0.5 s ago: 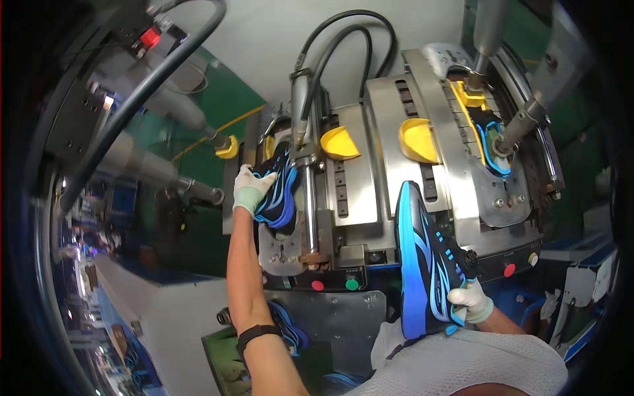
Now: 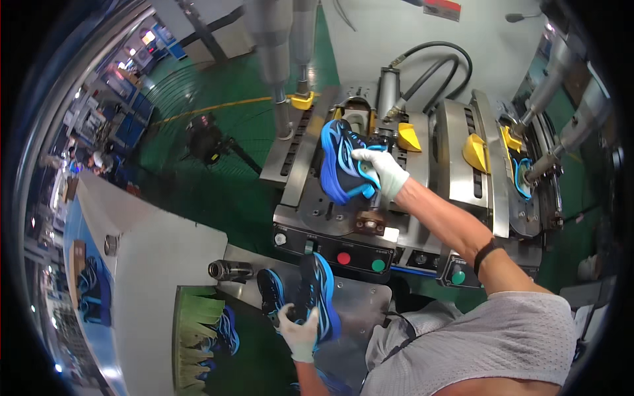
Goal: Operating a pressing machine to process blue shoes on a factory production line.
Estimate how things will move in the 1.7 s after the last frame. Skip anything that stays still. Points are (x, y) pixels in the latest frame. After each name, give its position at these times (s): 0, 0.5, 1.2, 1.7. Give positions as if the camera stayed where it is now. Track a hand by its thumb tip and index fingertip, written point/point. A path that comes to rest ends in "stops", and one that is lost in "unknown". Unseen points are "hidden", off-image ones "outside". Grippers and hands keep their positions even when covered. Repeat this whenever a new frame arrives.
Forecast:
black and blue sneaker: (317, 295) (297, 293) (307, 299) (307, 299)
black and blue sneaker: (346, 161) (352, 149) (353, 135) (353, 135)
left hand: (315, 309)/(294, 305) (313, 304)/(295, 300) (269, 376)/(260, 379) (200, 365)/(190, 367)
right hand: (358, 152)/(357, 157) (347, 139)/(353, 136) (386, 245)/(378, 227) (428, 293)/(427, 268)

